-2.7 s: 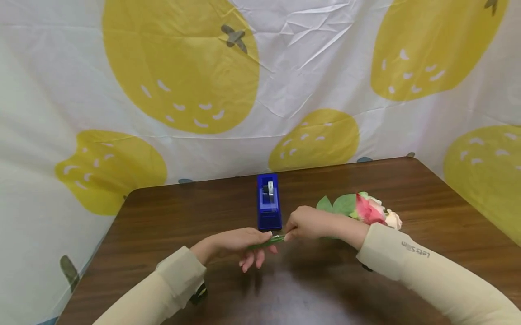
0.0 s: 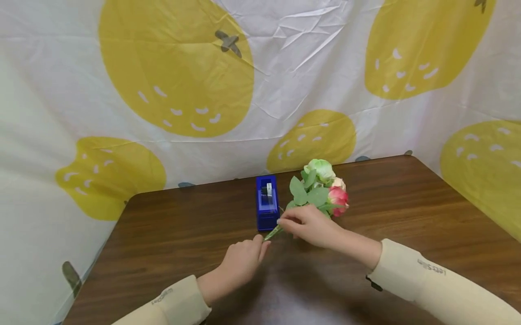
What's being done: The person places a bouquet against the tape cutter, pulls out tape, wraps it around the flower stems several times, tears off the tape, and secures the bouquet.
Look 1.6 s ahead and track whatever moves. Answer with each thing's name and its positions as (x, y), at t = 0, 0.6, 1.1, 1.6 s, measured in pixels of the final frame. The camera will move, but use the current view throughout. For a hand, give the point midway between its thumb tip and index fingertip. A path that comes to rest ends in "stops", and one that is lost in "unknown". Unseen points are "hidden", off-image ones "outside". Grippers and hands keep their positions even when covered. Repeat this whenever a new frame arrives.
bouquet of artificial roses: (306, 200) (316, 174) (324, 174) (328, 201)
left hand: (260, 240) (278, 241) (267, 243) (239, 231)
right hand: (274, 224) (283, 213) (313, 215) (330, 226)

